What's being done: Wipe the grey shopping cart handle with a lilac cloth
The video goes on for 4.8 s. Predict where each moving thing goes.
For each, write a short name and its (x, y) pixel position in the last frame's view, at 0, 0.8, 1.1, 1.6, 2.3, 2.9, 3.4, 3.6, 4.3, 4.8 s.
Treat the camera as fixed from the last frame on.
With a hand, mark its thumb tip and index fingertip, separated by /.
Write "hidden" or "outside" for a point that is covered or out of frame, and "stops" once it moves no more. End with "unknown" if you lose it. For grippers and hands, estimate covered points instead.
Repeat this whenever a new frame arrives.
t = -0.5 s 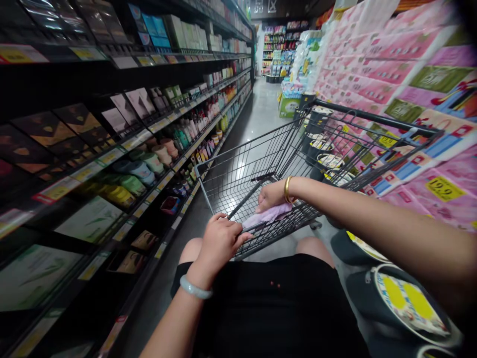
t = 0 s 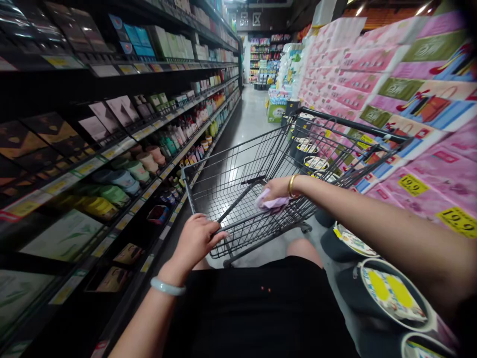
grey wire shopping cart: (274, 179) (281, 179) (285, 178) (292, 175) (296, 175) (296, 171) (294, 175) (291, 176) (277, 180) (276, 183)
lilac cloth: (271, 201) (305, 182) (337, 179) (348, 185) (314, 214) (321, 200) (294, 205) (287, 217) (228, 227) (214, 244)
left hand: (227, 232)/(213, 238) (253, 212)/(241, 219) (253, 212)/(240, 220) (278, 200)/(268, 203) (305, 192)/(283, 204) (303, 191)/(282, 202) (281, 197)/(268, 203) (247, 205)/(238, 211) (210, 214)/(205, 220) (210, 214)/(203, 221)
right hand: (267, 204)/(270, 201) (300, 191)/(302, 185) (327, 187)/(333, 181) (334, 192)/(345, 187) (313, 206)/(315, 207) (314, 197)/(318, 195) (287, 207)/(295, 203) (276, 217)/(283, 215) (219, 239)/(228, 227) (215, 233)/(217, 234)

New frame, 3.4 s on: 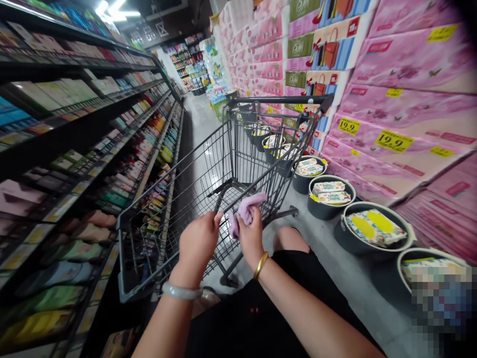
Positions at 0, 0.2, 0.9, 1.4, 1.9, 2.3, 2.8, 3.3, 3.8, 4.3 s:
grey wire shopping cart: (227, 184) (228, 185) (214, 197) (214, 201) (219, 196) (222, 192) (230, 181) (231, 179) (232, 183) (230, 185)
lilac cloth: (245, 212) (248, 225) (188, 274) (183, 300) (200, 276) (213, 257) (231, 233) (232, 228) (244, 230) hidden
left hand: (221, 216)/(215, 227) (188, 246)/(187, 253) (151, 280)/(151, 286) (151, 280)/(151, 288) (150, 275)/(152, 278) (196, 246)/(192, 232) (214, 229)/(204, 225) (196, 223)/(192, 221) (231, 204)/(224, 199) (207, 214)/(206, 213)
right hand: (238, 218)/(245, 209) (236, 231)/(244, 225) (181, 295)/(187, 274) (178, 288)/(184, 285) unknown

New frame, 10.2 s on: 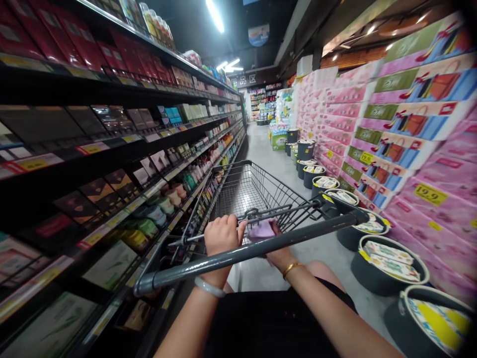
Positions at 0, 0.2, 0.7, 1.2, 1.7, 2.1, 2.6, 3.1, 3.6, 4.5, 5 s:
grey wire shopping cart: (247, 209) (246, 207) (243, 207) (240, 205) (242, 206) (244, 209) (242, 206) (235, 209) (231, 211) (232, 217) (224, 220)
lilac cloth: (261, 231) (276, 228) (262, 237) (258, 239) (268, 223) (282, 224) (340, 274) (293, 251) (276, 256) (271, 253) (224, 295)
left hand: (245, 223)/(236, 228) (244, 222)/(235, 229) (240, 220)/(234, 227) (239, 220)/(232, 227) (237, 219)/(232, 228) (229, 217)/(223, 225) (221, 223)/(216, 210) (221, 265)/(230, 262) (222, 243)/(222, 244) (177, 265)/(186, 261) (173, 276)/(182, 262)
right hand: (261, 237)/(257, 227) (270, 236)/(274, 221) (259, 232)/(267, 224) (256, 233)/(260, 224) (268, 233)/(270, 218) (286, 226)/(286, 216) (344, 270)/(348, 257) (293, 242)/(288, 228) (275, 226)/(277, 214) (266, 231)/(264, 216) (207, 248)/(216, 247)

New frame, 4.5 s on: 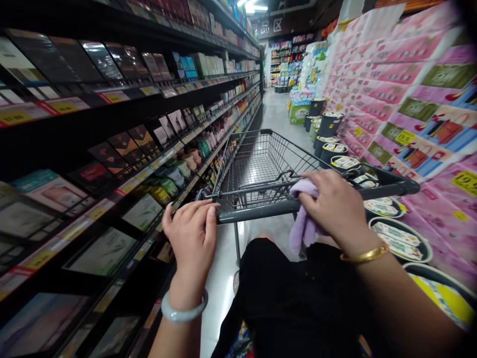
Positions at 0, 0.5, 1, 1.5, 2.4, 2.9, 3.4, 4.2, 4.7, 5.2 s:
grey wire shopping cart: (268, 174) (263, 175) (266, 175) (278, 172) (267, 182) (276, 187) (273, 191) (275, 197) (269, 179) (252, 183)
lilac cloth: (303, 212) (260, 239) (268, 234) (298, 198) (332, 239) (313, 278) (275, 234) (271, 223) (272, 215) (278, 213)
left hand: (217, 211)/(222, 209) (215, 219)/(221, 209) (219, 218)/(224, 209) (242, 203)/(240, 203) (218, 201)/(223, 204) (274, 244)/(277, 253) (252, 254)/(249, 248) (257, 240)/(248, 230) (240, 238)/(238, 222) (291, 232)/(304, 207)
right hand: (301, 191)/(298, 178) (244, 200)/(249, 201) (255, 205)/(266, 198) (296, 206)/(291, 185) (357, 248)/(328, 234) (321, 265)/(319, 266) (287, 243)/(284, 238) (278, 230)/(276, 216) (275, 218)/(274, 210) (281, 211)/(280, 203)

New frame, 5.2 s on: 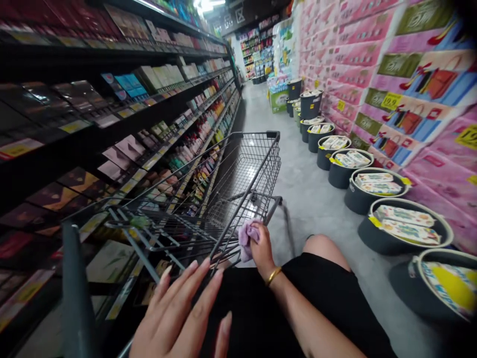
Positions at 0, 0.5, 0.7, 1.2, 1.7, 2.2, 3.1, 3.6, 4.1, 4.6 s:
grey wire shopping cart: (209, 209) (211, 209) (213, 207) (221, 205) (238, 199) (258, 190) (264, 175) (267, 175) (263, 175) (259, 182)
lilac cloth: (247, 239) (246, 241) (245, 224) (252, 225) (269, 229) (280, 225) (282, 213) (287, 212) (290, 219) (308, 224)
left hand: (215, 318)/(221, 280) (238, 222)/(223, 208) (238, 224)/(226, 213) (245, 238)/(231, 224) (256, 240)/(244, 224) (251, 223)/(244, 214) (286, 193)/(275, 190) (281, 194)/(268, 192) (263, 192)/(253, 196) (247, 196)/(238, 203)
right hand: (250, 234)/(248, 225) (242, 240)/(244, 229) (241, 232)/(242, 219) (247, 236)/(249, 223) (270, 229)/(270, 218) (283, 230)/(282, 220) (276, 221)/(279, 211) (293, 208)/(296, 205) (295, 212)/(297, 210) (316, 214)/(317, 214)

